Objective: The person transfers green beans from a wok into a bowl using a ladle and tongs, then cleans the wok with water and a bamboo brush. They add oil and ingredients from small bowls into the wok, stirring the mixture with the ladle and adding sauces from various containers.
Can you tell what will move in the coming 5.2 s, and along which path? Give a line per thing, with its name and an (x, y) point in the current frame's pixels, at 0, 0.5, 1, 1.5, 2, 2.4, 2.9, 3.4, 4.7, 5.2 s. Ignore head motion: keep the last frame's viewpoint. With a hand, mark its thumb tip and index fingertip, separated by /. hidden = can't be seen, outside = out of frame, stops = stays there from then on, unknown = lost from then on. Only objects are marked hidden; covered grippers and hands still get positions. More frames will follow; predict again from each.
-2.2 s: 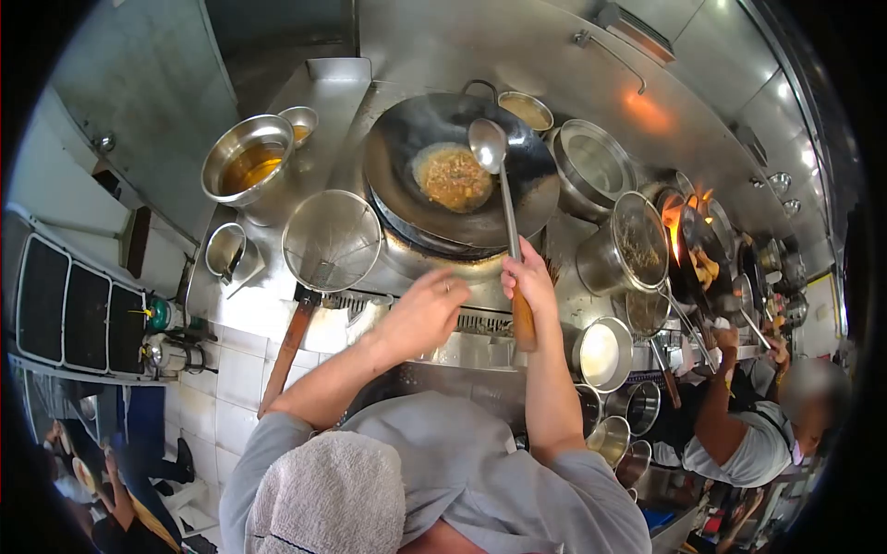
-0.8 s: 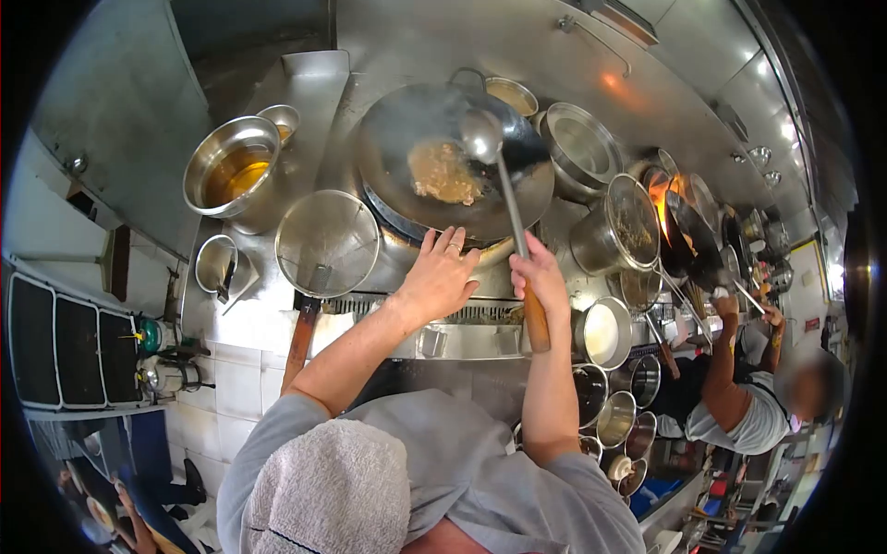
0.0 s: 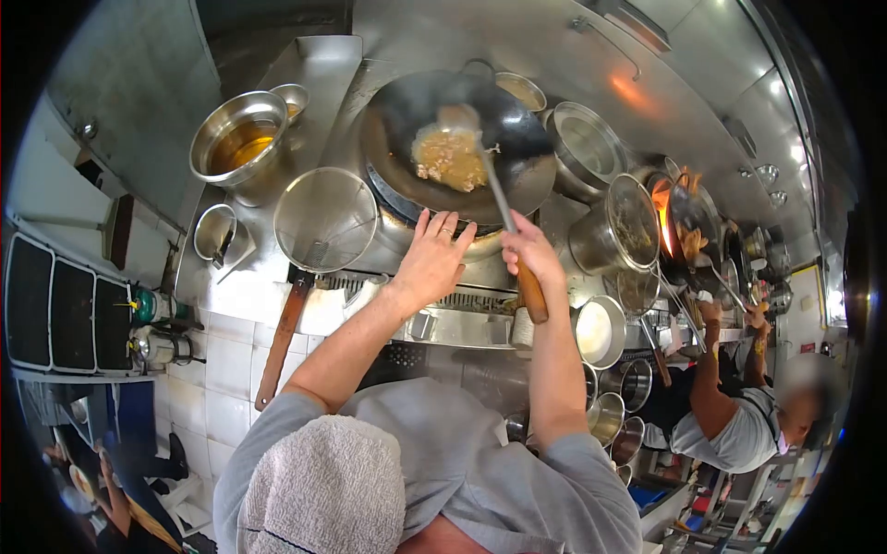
steel ladle with wooden handle: (500, 199) (513, 224) (512, 217) (514, 225) (525, 220) (506, 215) (526, 198) (496, 233) (525, 208) (524, 207)
left hand: (459, 266)/(471, 223) (457, 270)/(451, 257) (457, 271)/(447, 262) (452, 265)/(443, 263) (453, 267)/(446, 264) (453, 271)/(448, 266) (453, 269)/(451, 262) (449, 277)/(451, 264) (479, 231)/(466, 233) (480, 231)/(468, 234)
right hand: (502, 236)/(505, 209) (529, 282)/(532, 246) (515, 266)/(513, 233) (524, 270)/(520, 241) (531, 263)/(528, 237) (510, 264)/(511, 234) (524, 234)/(530, 205) (526, 287)/(519, 241) (525, 261)/(534, 223) (502, 258)/(510, 238)

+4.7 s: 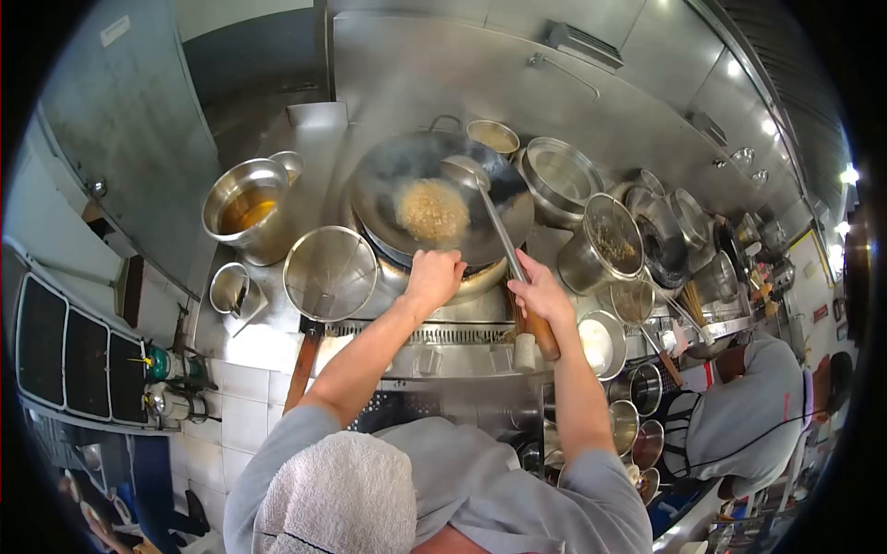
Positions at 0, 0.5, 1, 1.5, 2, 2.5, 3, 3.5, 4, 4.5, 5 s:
steel ladle with wooden handle: (503, 238) (502, 237) (622, 382) (642, 453) (653, 461) (663, 472) (653, 471) (632, 477) (590, 494) (596, 507) (626, 475)
small metal sauce spoon: hidden hidden hidden (585, 413) (577, 413) (572, 405) (569, 408) (577, 406) (594, 393) (596, 406) (583, 419)
left hand: (465, 264)/(455, 268) (467, 264)/(456, 269) (473, 261)/(462, 260) (578, 410)/(579, 403) (569, 415)/(569, 407) (570, 408)/(559, 405) (565, 402)/(552, 402) (563, 392)/(553, 398) (576, 380)/(568, 380) (578, 397)/(569, 394) (581, 420)/(581, 405)
right hand: (510, 284)/(514, 250) (488, 284)/(494, 266) (605, 431)/(607, 404) (623, 472)/(633, 462) (639, 480)/(641, 467) (649, 499)/(651, 481) (644, 499)/(647, 485) (617, 504)/(623, 492) (573, 520)/(577, 501) (579, 536)/(584, 515) (612, 513)/(615, 491)

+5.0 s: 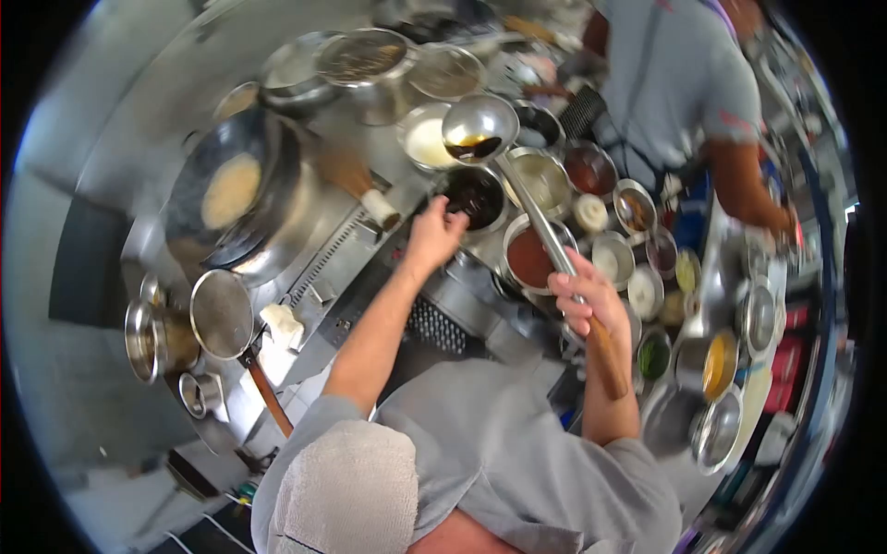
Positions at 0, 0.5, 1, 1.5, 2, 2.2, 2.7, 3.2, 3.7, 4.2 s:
steel ladle with wooden handle: (536, 224) (245, 178) (237, 195) (254, 170) (246, 189) (241, 188) (251, 178) (244, 177) (233, 195) (241, 189)
large black wok: (224, 187) (224, 187) (224, 187) (217, 187) (214, 191) (214, 192) (208, 199) (202, 201) (184, 213) (184, 213)
left hand: (460, 214)/(449, 201) (343, 314)/(346, 297) (238, 273)/(231, 260) (244, 223)/(245, 231) (247, 218)/(250, 227) (248, 213)/(250, 222) (247, 219)/(249, 227) (246, 220)/(246, 224) (243, 256)/(237, 245) (246, 251)/(245, 243)
right hand: (564, 278)/(549, 249) (259, 195)/(257, 190) (262, 208)/(252, 193) (270, 194)/(263, 170) (258, 199)/(254, 190) (256, 203)/(251, 191) (269, 197)/(262, 182) (255, 194)/(254, 188) (245, 211)/(242, 203) (260, 200)/(256, 188)

